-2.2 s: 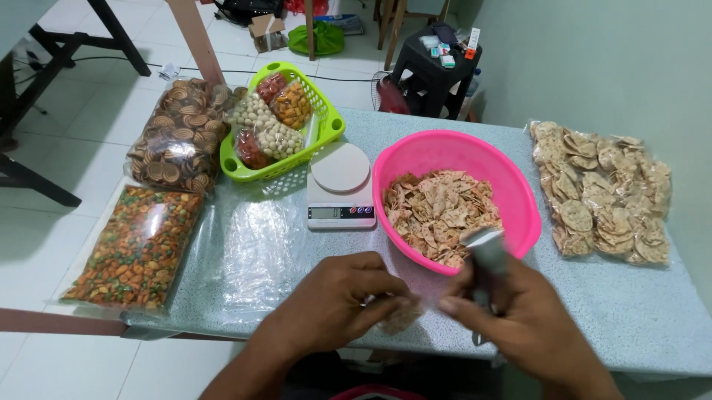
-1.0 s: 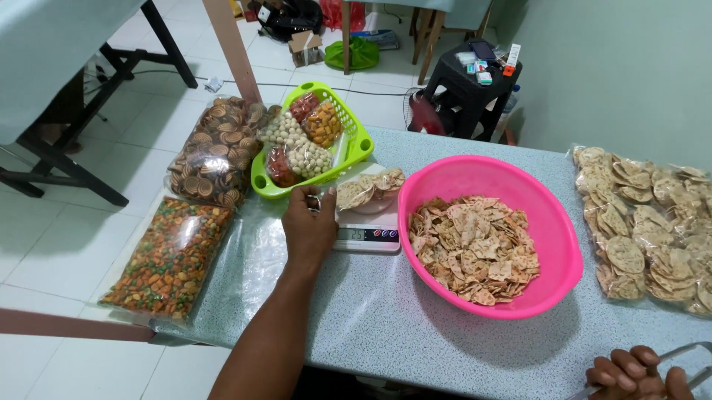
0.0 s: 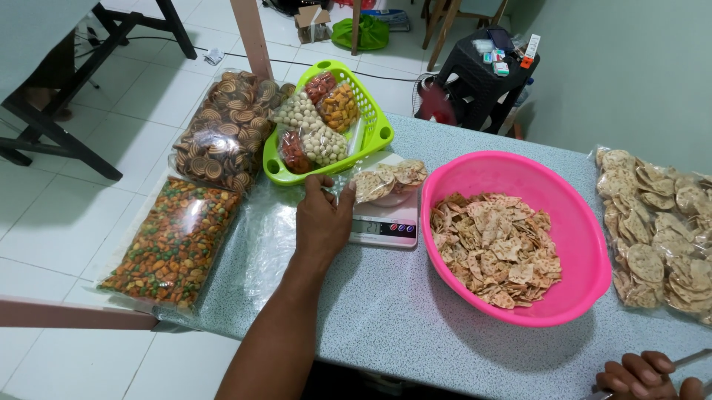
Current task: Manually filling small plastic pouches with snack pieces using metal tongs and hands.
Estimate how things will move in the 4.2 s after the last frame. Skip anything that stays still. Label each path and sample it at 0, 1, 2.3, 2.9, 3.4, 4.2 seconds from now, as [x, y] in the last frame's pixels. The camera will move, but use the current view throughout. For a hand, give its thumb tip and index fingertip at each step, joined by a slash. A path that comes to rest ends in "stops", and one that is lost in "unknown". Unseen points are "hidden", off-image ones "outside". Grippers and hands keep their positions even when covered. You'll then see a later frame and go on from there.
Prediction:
metal tongs: [656, 372] [554, 345] [562, 378] [573, 385] outside outside
small pouch of chips: [387, 180] [457, 354] [473, 346] [468, 341] [465, 334] [474, 351]
left hand: [352, 184]/[335, 187] [446, 325]/[479, 291] [482, 383]/[489, 342] [478, 369]/[479, 328] [477, 364]/[482, 331] [471, 370]/[481, 331]
right hand: [692, 375]/[664, 365] [493, 363]/[506, 281] [517, 363]/[542, 353] [515, 359]/[544, 350] [534, 373]/[572, 368] [539, 394]/[562, 387]

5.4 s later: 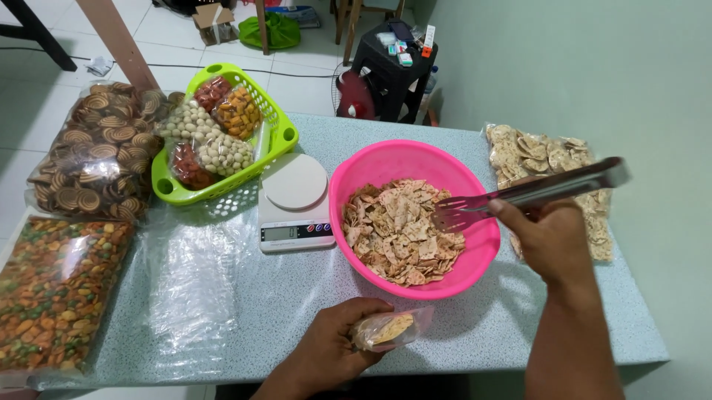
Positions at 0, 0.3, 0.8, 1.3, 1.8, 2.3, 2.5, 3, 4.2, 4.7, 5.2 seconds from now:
metal tongs: [532, 194] [506, 194] [557, 207] [542, 331] [555, 356] [530, 366] [559, 337] [499, 218] [523, 281] [579, 329] [550, 319]
small pouch of chips: [390, 329] [390, 329] [391, 326] [384, 323] [390, 323] [384, 325] [382, 320] [383, 320] [379, 320] [354, 300] [298, 279]
left hand: [392, 350]/[391, 312] [391, 350]/[390, 312] [389, 348]/[391, 310] [386, 344]/[390, 311] [387, 345]/[388, 307] [388, 348]/[390, 310] [388, 347]/[390, 306] [388, 346]/[390, 306] [385, 347]/[388, 305] [379, 320]/[369, 278] [278, 259]/[283, 253]
right hand: [492, 204]/[496, 200] [470, 204]/[475, 197] [517, 222]/[533, 198] [526, 346]/[554, 299] [551, 382]/[593, 331] [477, 369]/[498, 319] [522, 345]/[554, 294] [461, 232]/[466, 224] [515, 313]/[525, 248] [594, 341]/[574, 309] [551, 326]/[545, 304]

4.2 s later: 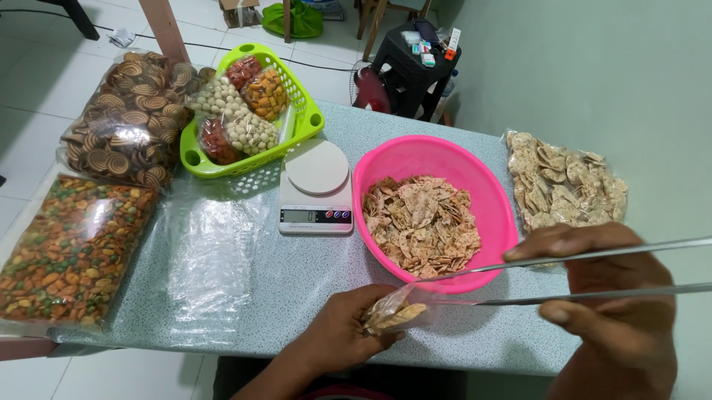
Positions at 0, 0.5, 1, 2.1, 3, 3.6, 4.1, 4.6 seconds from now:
metal tongs: [567, 278] [590, 340] [557, 328] [549, 320] [577, 324] [499, 273] stops
small pouch of chips: [395, 311] [373, 288] [320, 262] [326, 163] [318, 167] [352, 266] [432, 335] [418, 330]
left hand: [399, 337]/[404, 297] [396, 311]/[390, 268] [304, 240]/[307, 235] [286, 158]/[262, 173] [301, 163]/[282, 150] [336, 246]/[312, 203] [432, 347]/[445, 299] [418, 335]/[415, 302]
right hand: [544, 313]/[560, 250] [603, 353]/[586, 320] [559, 336]/[554, 314] [550, 332]/[541, 307] [579, 336]/[574, 306] [572, 334]/[602, 328] [437, 339]/[437, 314] [434, 336]/[436, 329]

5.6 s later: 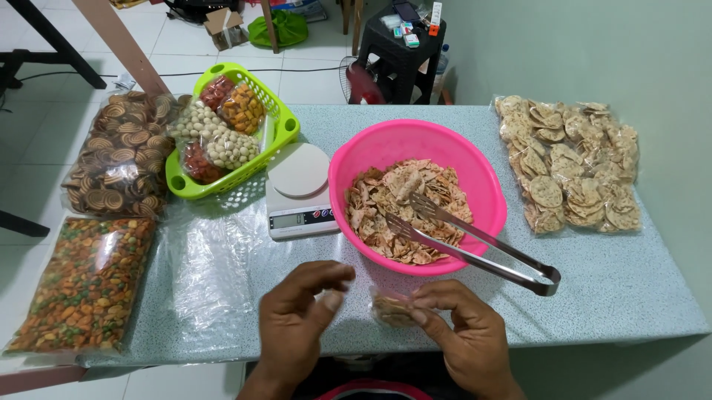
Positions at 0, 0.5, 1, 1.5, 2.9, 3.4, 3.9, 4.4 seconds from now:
small pouch of chips: [395, 309] [402, 313] [396, 316] [400, 325] [534, 308] [666, 178] [642, 169] [655, 170]
left hand: [342, 296]/[349, 273] [391, 310]/[394, 304] [386, 316]/[387, 315] [380, 320]/[366, 287] [379, 335]/[377, 318] [383, 307]/[379, 300] [374, 294]/[370, 290] [374, 304]/[369, 301]
right hand: [417, 314]/[416, 306] [412, 314]/[413, 307] [411, 320]/[413, 310] [417, 356]/[429, 337] [549, 305]/[546, 300] [681, 166]/[684, 185] [660, 149]/[667, 176] [684, 172]/[687, 166]

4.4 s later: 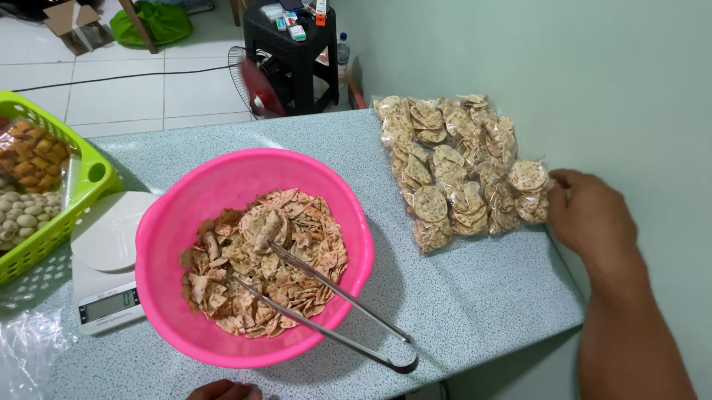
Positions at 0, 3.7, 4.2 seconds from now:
left hand: [258, 379]/[253, 375] outside outside
right hand: [552, 181]/[556, 170] [470, 277]/[464, 284] outside

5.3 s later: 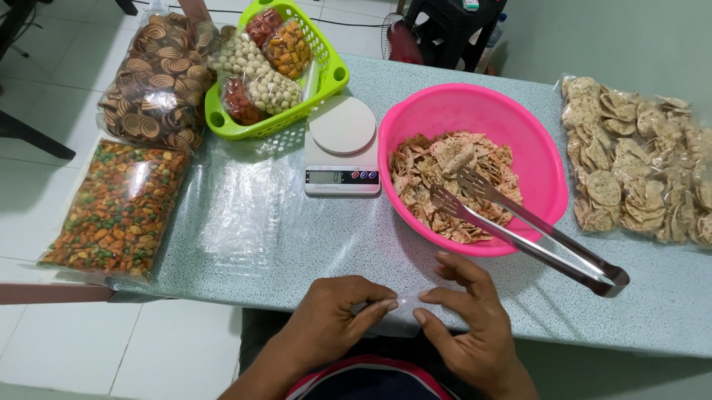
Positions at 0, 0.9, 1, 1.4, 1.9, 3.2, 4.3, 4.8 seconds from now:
empty clear plastic pouch: [400, 316] [411, 307] [411, 308] [407, 316] [405, 310] [394, 299] [417, 310] [406, 302]
left hand: [393, 307]/[398, 301] [392, 315]/[402, 288] [393, 314]/[403, 289] [394, 320]/[407, 302] [393, 319]/[404, 293] [401, 317]/[400, 264] [391, 319]/[391, 311] [386, 301]/[389, 294]
right hand: [420, 314]/[422, 295] [413, 318]/[412, 308] [412, 327]/[404, 309] [424, 313]/[405, 304] [421, 323]/[406, 288] [419, 307]/[424, 308] [429, 328]/[445, 307] [521, 254]/[567, 226]

